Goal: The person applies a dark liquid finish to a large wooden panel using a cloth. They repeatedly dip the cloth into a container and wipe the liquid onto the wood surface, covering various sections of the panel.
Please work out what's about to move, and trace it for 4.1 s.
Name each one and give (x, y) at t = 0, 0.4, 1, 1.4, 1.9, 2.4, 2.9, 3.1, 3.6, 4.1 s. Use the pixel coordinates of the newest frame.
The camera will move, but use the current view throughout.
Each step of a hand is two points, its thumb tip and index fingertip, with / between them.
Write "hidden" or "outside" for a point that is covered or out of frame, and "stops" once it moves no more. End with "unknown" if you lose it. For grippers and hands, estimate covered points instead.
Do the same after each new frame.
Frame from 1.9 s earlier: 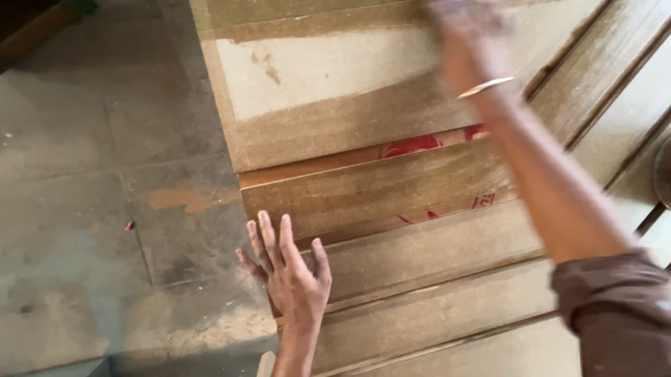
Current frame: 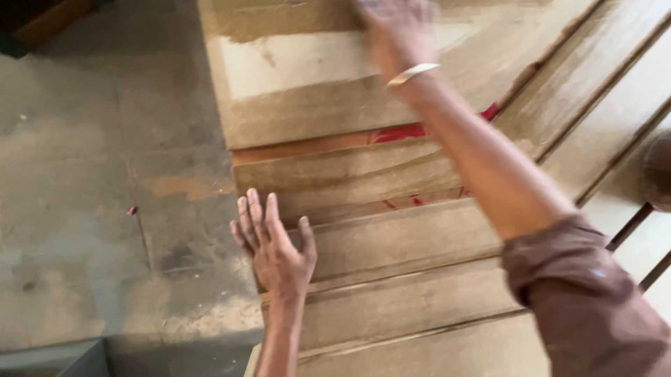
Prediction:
purple cloth: (367, 8) (563, 30) outside outside outside outside (545, 365) (544, 350) (561, 373) (281, 97)
paint-stained metal can: (658, 171) (658, 171) (658, 171) (670, 143) (633, 183) (509, 262) (448, 246) (455, 249) (445, 256) (445, 256)
left hand: (303, 216)/(269, 194) (310, 219)/(282, 197) (566, 232)/(566, 204) outside outside (510, 333)/(499, 293) (434, 316)/(420, 265) (443, 308)/(436, 254) (338, 249)/(353, 217) (112, 135)/(143, 132)
right hand: (384, 25)/outside (598, 25)/(617, 6) outside outside outside (501, 301)/(493, 286) (565, 376)/(538, 344) (568, 355)/(554, 329) outside/(584, 345) (278, 98)/(292, 91)

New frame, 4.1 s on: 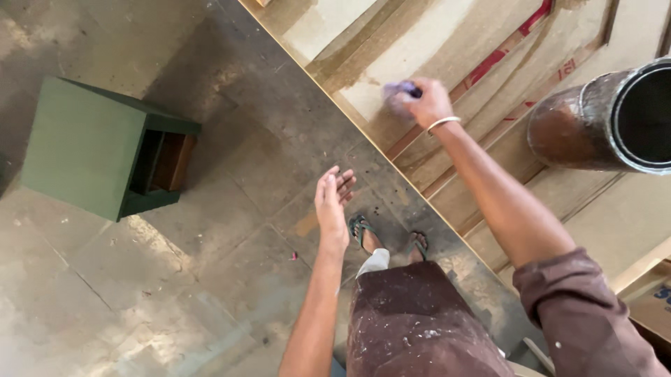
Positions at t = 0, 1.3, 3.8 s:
purple cloth: (401, 96) outside hidden
left hand: (330, 180)/(338, 171) outside outside
right hand: (402, 97)/(404, 88) outside unknown

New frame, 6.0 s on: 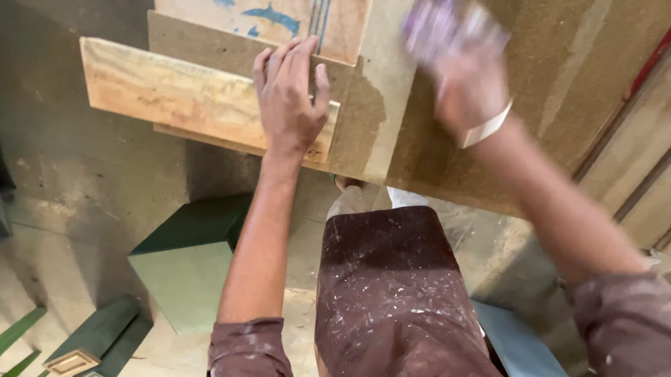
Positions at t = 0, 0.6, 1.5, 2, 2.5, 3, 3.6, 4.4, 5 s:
purple cloth: (435, 28) hidden hidden outside outside outside outside outside outside
left hand: (319, 68)/(312, 41) (314, 70)/(312, 40) outside outside outside (654, 79)/outside outside outside outside
right hand: (445, 58)/(409, 35) outside unknown

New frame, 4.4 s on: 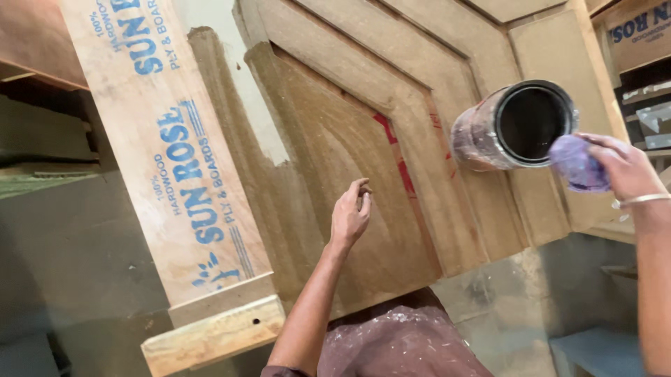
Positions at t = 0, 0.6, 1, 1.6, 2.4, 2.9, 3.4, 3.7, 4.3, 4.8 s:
purple cloth: (579, 162) (465, 52) (459, 51) (453, 50) hidden hidden (395, 60) (427, 68) (350, 28) (378, 16)
left hand: (367, 192)/(366, 178) (339, 129)/(340, 110) (350, 110)/(351, 90) (341, 109)/(343, 91) (332, 116)/(333, 99) (314, 120)/(313, 102) (320, 110)/(320, 93) (321, 91)/(317, 72) (321, 81)/(313, 71) (323, 84)/(314, 71)
right hand: (591, 150)/(585, 139) (465, 58)/(481, 36) unknown

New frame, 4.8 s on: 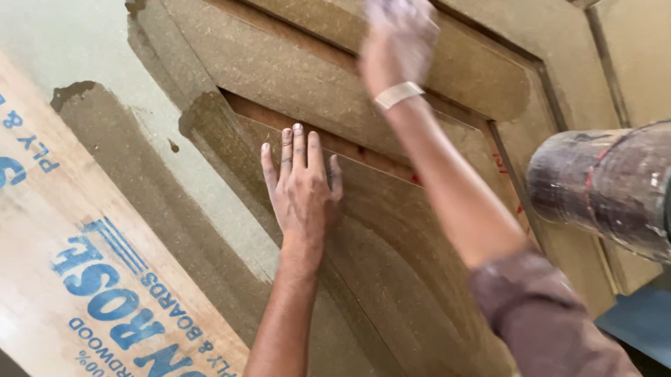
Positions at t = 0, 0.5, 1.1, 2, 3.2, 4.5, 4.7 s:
purple cloth: (396, 13) outside outside hidden outside outside outside
paint-stained metal can: (606, 186) (606, 186) (606, 186) (631, 174) outside outside outside
left hand: (331, 154)/(309, 131) (334, 153)/(309, 131) (332, 159)/(304, 130) (630, 199)/(614, 144) outside outside outside
right hand: (388, 29)/(379, 15) (461, 17)/outside outside (610, 163)/(602, 163) outside outside outside

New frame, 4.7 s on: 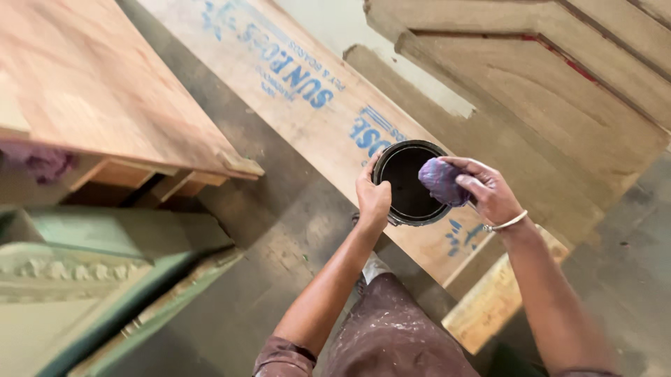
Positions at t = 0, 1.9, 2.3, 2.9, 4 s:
purple cloth: (445, 181) (394, 65) (368, 24) (428, 71) (456, 125)
paint-stained metal can: (409, 183) outside stops
left hand: (386, 186)/(384, 153) outside outside outside (365, 44)/(374, 33)
right hand: (458, 180)/(443, 162) (386, 75)/(396, 57) (358, 34)/(368, 24) (406, 77)/(426, 67) (444, 135)/(459, 126)

